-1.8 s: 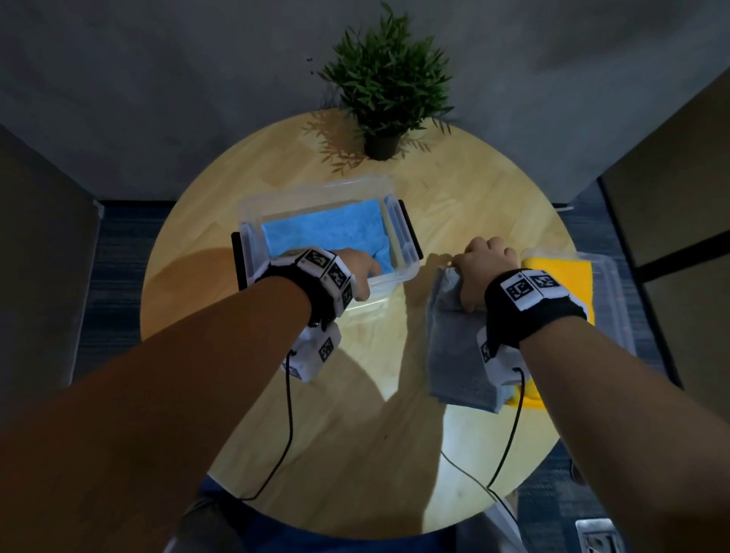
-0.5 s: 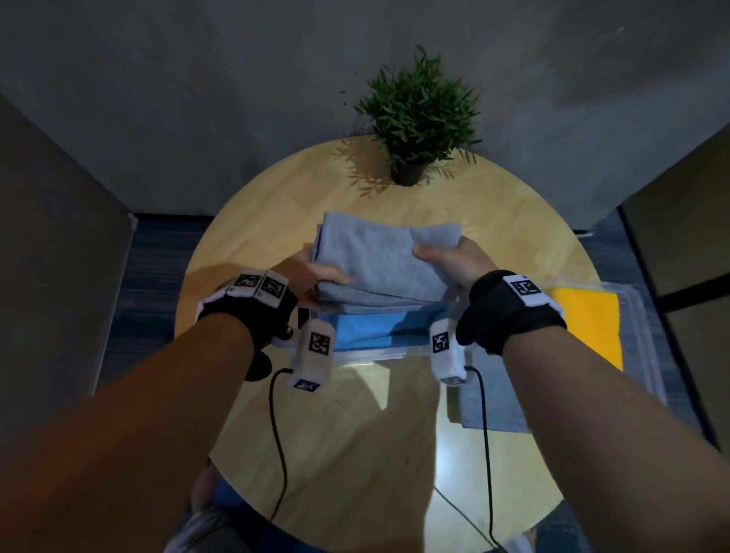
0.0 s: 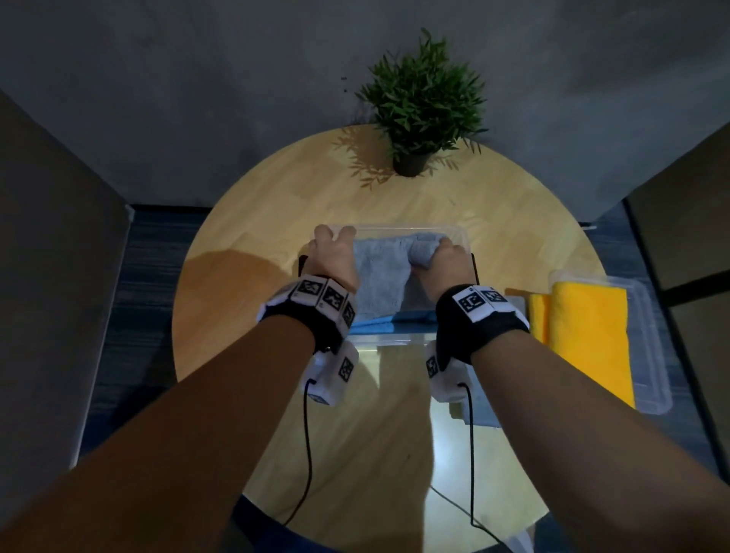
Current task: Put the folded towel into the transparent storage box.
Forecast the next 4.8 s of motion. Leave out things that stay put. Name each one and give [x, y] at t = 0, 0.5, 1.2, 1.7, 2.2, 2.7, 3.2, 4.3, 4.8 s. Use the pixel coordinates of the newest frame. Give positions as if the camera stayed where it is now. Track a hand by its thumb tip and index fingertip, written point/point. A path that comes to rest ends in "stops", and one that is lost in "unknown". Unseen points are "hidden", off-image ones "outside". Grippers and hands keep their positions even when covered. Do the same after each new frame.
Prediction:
folded gray towel: [386, 274] [385, 276] [396, 297] [402, 285] [403, 277] [397, 270] [413, 286] [376, 337] [376, 337]
folded gray towel: [484, 399] [484, 399] [484, 399] [484, 399] [484, 399] [484, 399] [484, 399] [487, 385] [496, 390]
left hand: [343, 271]/[347, 231] [347, 260]/[347, 245] [346, 300]/[354, 288] [367, 305]/[373, 306] [372, 283]/[378, 263] [376, 298]/[375, 260] [383, 300]/[378, 259] [431, 316]/[416, 268] [435, 330]/[417, 279]
right hand: [420, 264]/[437, 244] [422, 260]/[452, 235] [429, 297]/[450, 294] [421, 323]/[415, 305] [432, 284]/[429, 252] [406, 305]/[409, 262] [428, 283]/[424, 256] [473, 335]/[471, 324] [480, 334]/[467, 319]

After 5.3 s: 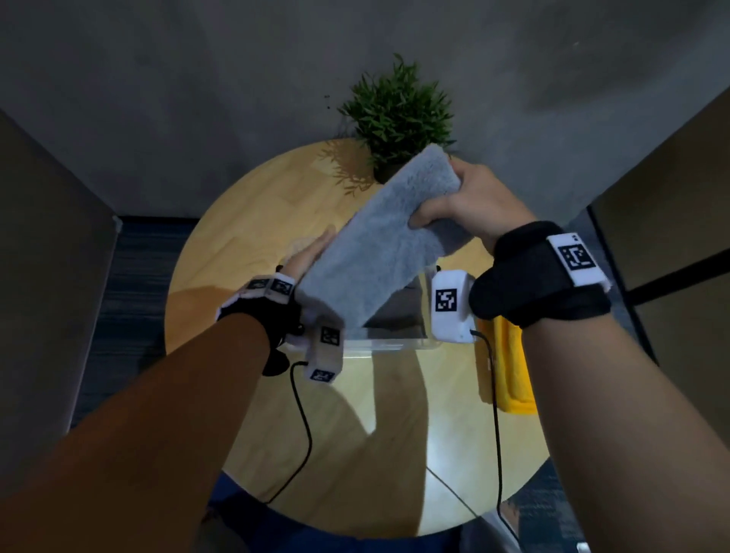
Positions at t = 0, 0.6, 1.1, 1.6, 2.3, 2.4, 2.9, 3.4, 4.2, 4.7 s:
folded gray towel: [382, 239] [365, 250] [362, 259] [355, 266] [369, 221] [369, 237] [358, 283] [364, 203] [359, 251] [372, 150]
left hand: [329, 240]/[354, 258] [318, 249]/[322, 254] [331, 247]/[316, 235] [319, 262]/[316, 245] [313, 196]/[317, 186] [310, 210]/[314, 191] [308, 275]/[314, 258] [304, 198]/[301, 176] [318, 239]/[308, 226] [299, 121]/[294, 110]
right hand: [407, 218]/[410, 188] [395, 245]/[411, 231] [392, 259]/[411, 244] [398, 268]/[406, 250] [422, 199]/[433, 194] [419, 207]/[431, 199] [388, 294]/[397, 261] [425, 216]/[430, 190] [412, 267]/[404, 246] [439, 150]/[443, 124]

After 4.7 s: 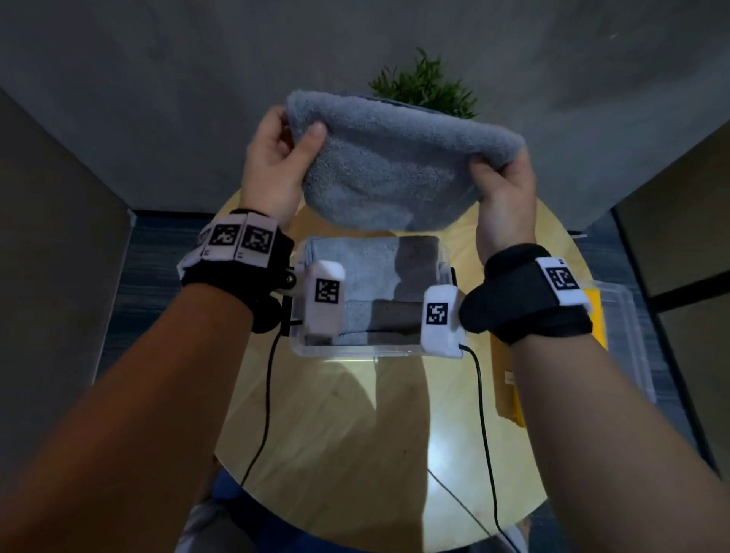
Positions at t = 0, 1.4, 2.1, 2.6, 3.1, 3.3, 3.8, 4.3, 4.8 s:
folded gray towel: [397, 160] [374, 287] [375, 293] [391, 301] [421, 301] stops
folded yellow towel: [595, 317] [595, 317] [595, 317] [595, 317] [579, 346] [571, 351] [593, 278] [413, 270] [409, 268]
left hand: [320, 127]/[314, 115] [340, 302]/[350, 267] [359, 307]/[358, 266] [408, 330]/[400, 288] [429, 331]/[421, 286] [430, 331]/[422, 286] [433, 329]/[424, 282] [336, 225]/[360, 250] [347, 209]/[354, 245]
right hand: [468, 159]/[474, 131] [400, 306]/[404, 295] [388, 312]/[396, 275] [407, 315]/[414, 279] [498, 345]/[557, 311] [501, 367]/[553, 316] [586, 295]/[618, 256] [412, 325]/[384, 263] [432, 253]/[427, 235]

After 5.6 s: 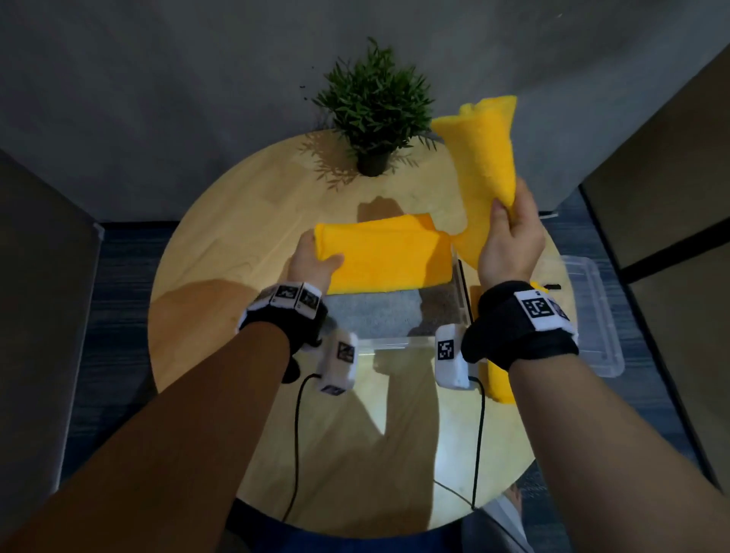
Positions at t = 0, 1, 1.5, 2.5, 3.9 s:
folded yellow towel: [428, 234] [378, 279] [377, 284] [373, 295] [368, 327]
folded yellow towel: [502, 382] [502, 382] [502, 382] [502, 382] [520, 326]
left hand: [343, 246]/[314, 222] [365, 305]/[358, 235] [348, 280]/[347, 251] [374, 326]/[362, 262] [388, 320]/[410, 259]
right hand: [500, 202]/[509, 173] [390, 306]/[374, 284] [376, 283]/[400, 260] [379, 323]/[388, 264] [509, 341]/[528, 306]

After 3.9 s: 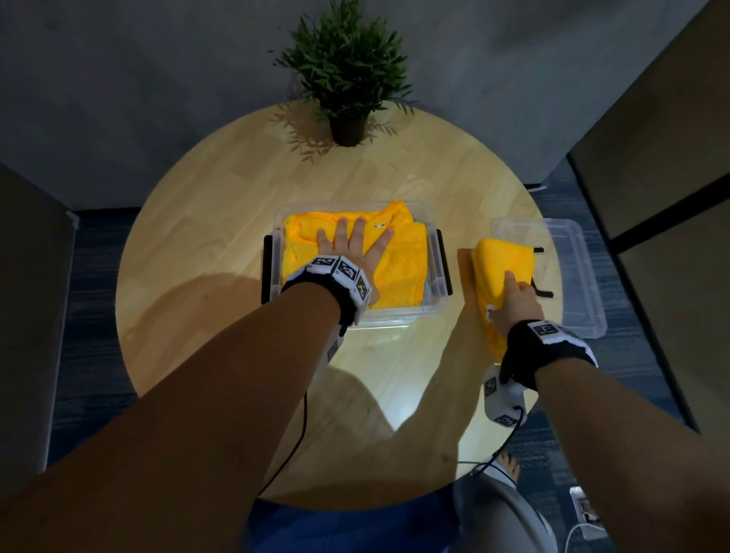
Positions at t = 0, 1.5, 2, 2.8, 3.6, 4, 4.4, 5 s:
folded yellow towel: [502, 291] [346, 238] [345, 223] [349, 211] [353, 251] [351, 247] [354, 257] [350, 258]
left hand: [365, 290]/[386, 226] [272, 229]/[275, 212] [295, 228]/[300, 215] [295, 187]/[312, 212] [285, 208]/[279, 180] [339, 296]/[326, 207] [339, 306]/[326, 223] [325, 307]/[338, 223]
right hand: [492, 309]/[512, 273] [376, 272]/[325, 240] [374, 249]/[348, 200] [389, 205]/[380, 196] [362, 311]/[337, 283] [364, 266]/[350, 233] [374, 280]/[373, 215] [372, 286]/[376, 223]

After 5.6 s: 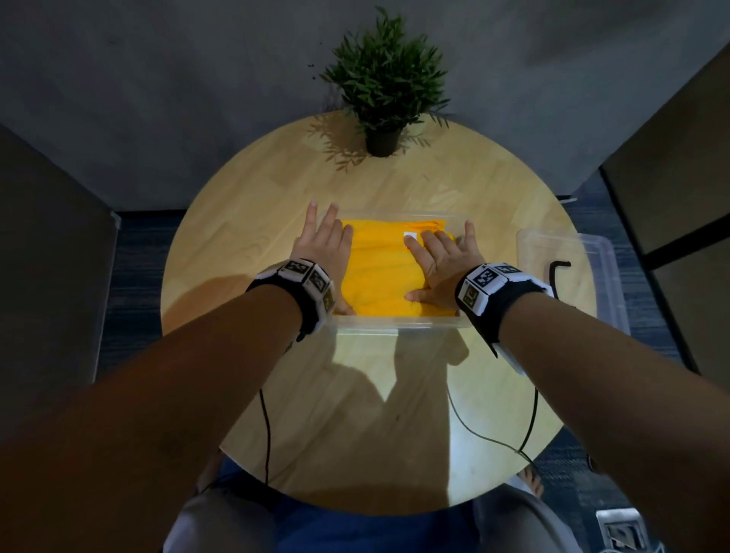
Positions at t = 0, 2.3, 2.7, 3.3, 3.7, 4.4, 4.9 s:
clear lid with black handle: [573, 283] [380, 227] [382, 246] [385, 258] [378, 262] stops
left hand: [359, 314]/[345, 220] [311, 230]/[328, 235] [337, 240]/[328, 241] [315, 252]/[308, 267] [302, 263]/[295, 273] [356, 262]/[333, 252] [374, 270]/[344, 229]
right hand: [402, 292]/[406, 232] [405, 291]/[396, 273] [409, 308]/[396, 282] [341, 330]/[352, 276] [323, 313]/[341, 270] [399, 264]/[416, 225] [411, 254]/[418, 230]

